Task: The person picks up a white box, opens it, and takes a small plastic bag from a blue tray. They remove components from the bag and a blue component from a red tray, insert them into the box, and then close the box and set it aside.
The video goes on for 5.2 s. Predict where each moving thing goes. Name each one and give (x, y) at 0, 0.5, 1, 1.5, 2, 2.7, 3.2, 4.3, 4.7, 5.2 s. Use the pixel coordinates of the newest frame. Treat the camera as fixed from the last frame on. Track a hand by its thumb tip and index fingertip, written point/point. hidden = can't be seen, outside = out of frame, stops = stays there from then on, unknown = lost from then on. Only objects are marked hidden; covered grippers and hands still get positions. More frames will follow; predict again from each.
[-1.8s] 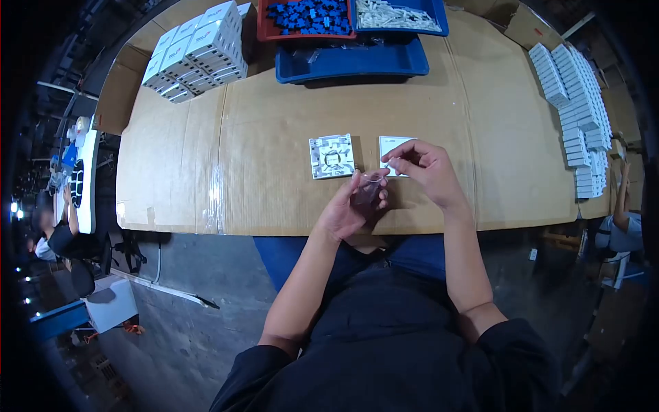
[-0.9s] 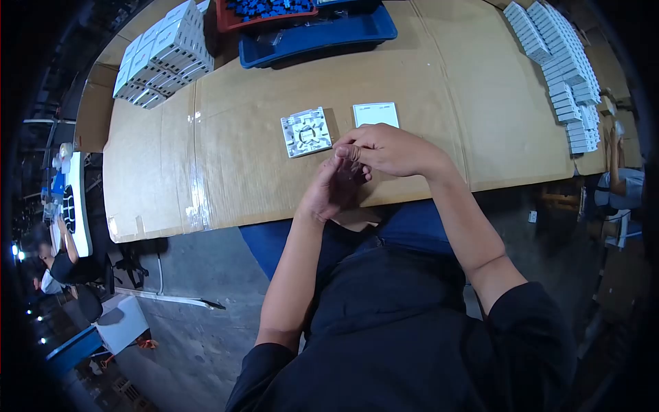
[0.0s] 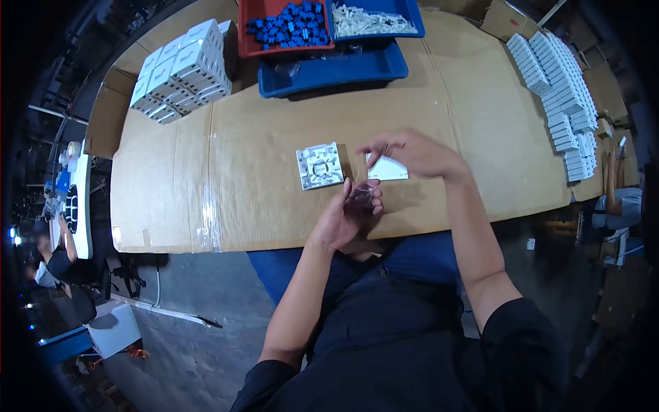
small white wall plug: hidden (391, 17) (384, 10) (412, 77) (380, 170) (361, 190) hidden hidden hidden hidden
right hand: (374, 152)/(362, 156) (391, 18)/(390, 14) (383, 8)/(385, 5) (417, 73)/(412, 72) (389, 170)/(386, 165) (369, 192)/(363, 191) (361, 196)/(367, 205) (379, 21)/(378, 20) (379, 23)/(382, 16) (379, 8)/(388, 12)

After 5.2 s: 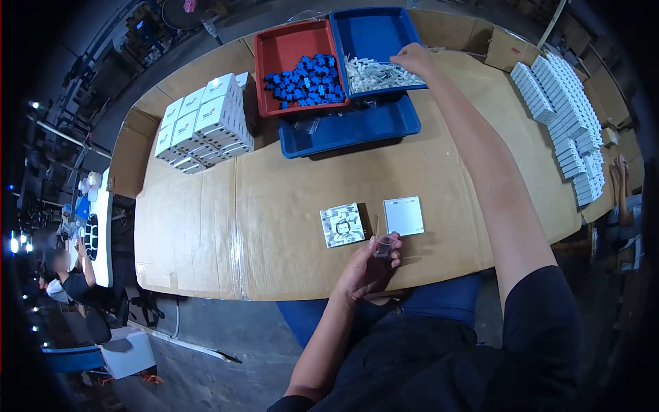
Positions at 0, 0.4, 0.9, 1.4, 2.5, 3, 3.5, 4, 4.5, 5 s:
small screw with wall plug: (392, 60) (409, 65) (401, 218) (390, 249) hidden hidden hidden hidden hidden hidden
small screw with wall plug: hidden hidden hidden hidden hidden hidden (393, 67) (408, 60) (408, 223) (387, 249)
right hand: (389, 59)/(397, 62) (409, 60)/(407, 62) (406, 216)/(402, 213) (401, 246)/(393, 247) (392, 209)/(387, 208) (399, 64)/(394, 61) (397, 71)/(394, 64) (414, 59)/(411, 57) (416, 226)/(413, 218) (396, 249)/(392, 242)

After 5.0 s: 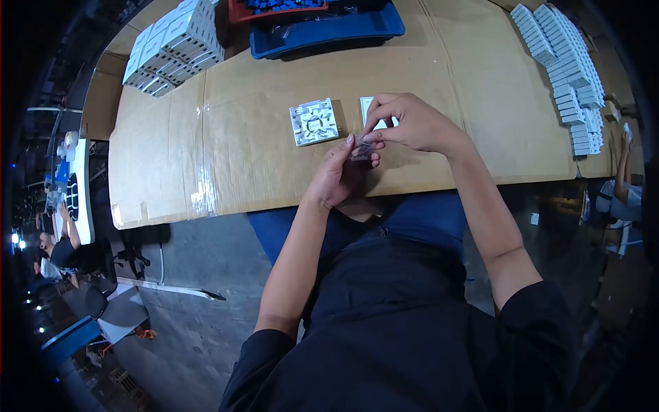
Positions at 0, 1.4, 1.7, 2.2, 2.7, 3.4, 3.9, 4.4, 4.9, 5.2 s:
small clear plastic bag: (362, 150) (359, 155) (362, 154) (363, 150) (359, 152) (357, 145) (362, 145) (344, 98) (362, 122) (368, 128)
thin translucent sleeve: hidden hidden hidden hidden hidden hidden outside outside (386, 89) (396, 100)
left hand: (348, 134)/(373, 137) (346, 134)/(372, 140) (351, 137)/(370, 142) (349, 137)/(372, 137) (347, 137)/(369, 139) (340, 133)/(369, 134) (352, 142)/(374, 133) (315, 86)/(357, 83) (332, 99)/(374, 101) (339, 107)/(381, 107)
right hand: (373, 140)/(368, 134) (373, 153)/(370, 150) (373, 148)/(366, 143) (369, 149)/(369, 147) (370, 154)/(364, 152) (381, 12)/(379, 13) outside outside (418, 72)/(418, 72) (426, 88)/(425, 85)

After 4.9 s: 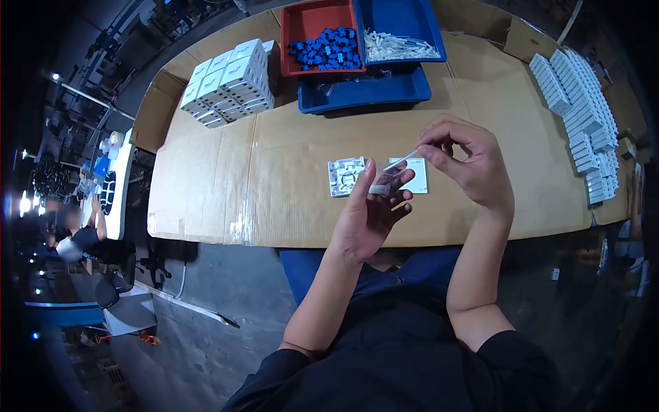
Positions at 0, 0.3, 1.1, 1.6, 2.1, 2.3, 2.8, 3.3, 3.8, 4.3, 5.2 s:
small clear plastic bag: (385, 182) (389, 188) (394, 192) (393, 182) (388, 172) (386, 179) (384, 184) (384, 186) (386, 189) (378, 186) (376, 172)
thin translucent sleeve: (403, 159) (410, 167) (395, 182) hidden hidden hidden hidden hidden hidden hidden hidden
left hand: (362, 162)/(396, 165) (367, 169)/(401, 171) (379, 173)/(402, 175) (386, 178)/(408, 182) (381, 174)/(384, 168) (377, 174)/(376, 167) (370, 175)/(371, 170) (370, 177)/(371, 169) (372, 176)/(375, 171) (355, 174)/(367, 170) (359, 175)/(360, 170)
right hand: (427, 145)/(428, 144) (433, 158)/(433, 155) (405, 182)/(398, 177) (402, 185)/(397, 176) (397, 172)/(391, 142) (388, 175)/(380, 143) (389, 173)/(384, 166) (386, 173)/(382, 167) (389, 174)/(383, 172) (388, 171)/(381, 170) (388, 172)/(381, 154)

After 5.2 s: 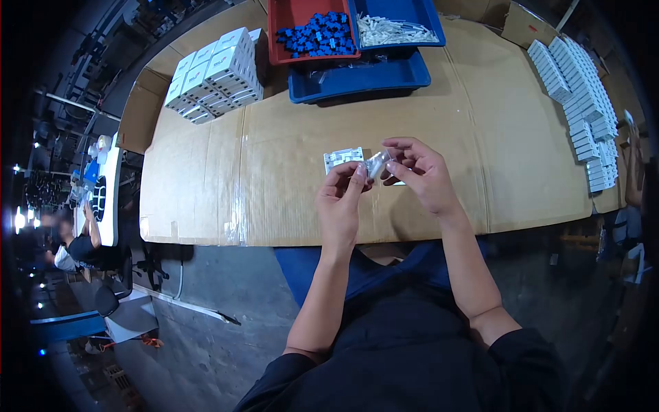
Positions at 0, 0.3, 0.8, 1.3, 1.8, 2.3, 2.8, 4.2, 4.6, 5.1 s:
small clear plastic bag: (378, 165) (372, 168) (366, 169) (358, 183) (352, 182) (351, 180) (346, 172) stops
left hand: (360, 169)/(361, 163) (358, 169)/(359, 166) (363, 178)/(357, 163) (358, 194)/(350, 179) (356, 191)/(349, 178) (345, 190)/(340, 176) (336, 173)/(335, 166) (342, 193)/(330, 157) (342, 191)/(323, 149) (340, 191)/(324, 149)
right hand: (391, 165)/(383, 145) (384, 168)/(377, 145) (380, 172)/(372, 155) (372, 185)/(365, 172) (366, 185)/(360, 165) (364, 183)/(358, 175) (358, 170)/(357, 164) (363, 148)/(363, 144) (334, 27)/(333, 21) (319, 18)/(321, 12)

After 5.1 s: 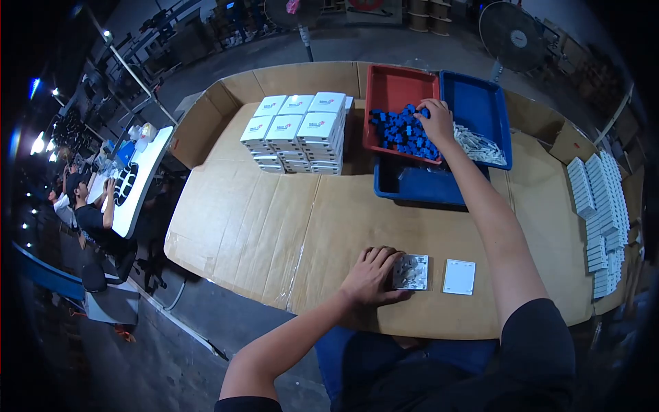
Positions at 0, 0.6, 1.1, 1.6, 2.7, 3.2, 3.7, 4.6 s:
small clear plastic bag: (410, 273) (410, 273) (410, 273) (410, 273) (410, 273) (410, 273) (404, 276) (442, 305)
white square box base: (410, 272) (410, 272) (410, 272) (410, 272) (410, 272) (410, 272) (405, 275) (444, 308)
white square box lid: (459, 277) (459, 277) (459, 277) (459, 277) (459, 277) (462, 283) (475, 279) (496, 289)
blue plastic connector: (423, 112) (471, 179) (423, 244) (405, 251) (401, 257) (404, 256) (408, 262) (463, 317)
left hand: (405, 292)/(400, 252) (403, 297)/(399, 252) (405, 292)/(395, 250) (404, 290)/(392, 250) (401, 290)/(394, 251) (416, 285)/(386, 251) (417, 286)/(387, 265) (422, 296)/(458, 289)
right hand: (418, 114)/(421, 108) (474, 185)/(477, 174) (420, 247)/(419, 235) (413, 256)/(406, 242) (402, 270)/(400, 260) (465, 300)/(467, 276) (485, 278)/(489, 268) (520, 286)/(487, 258)

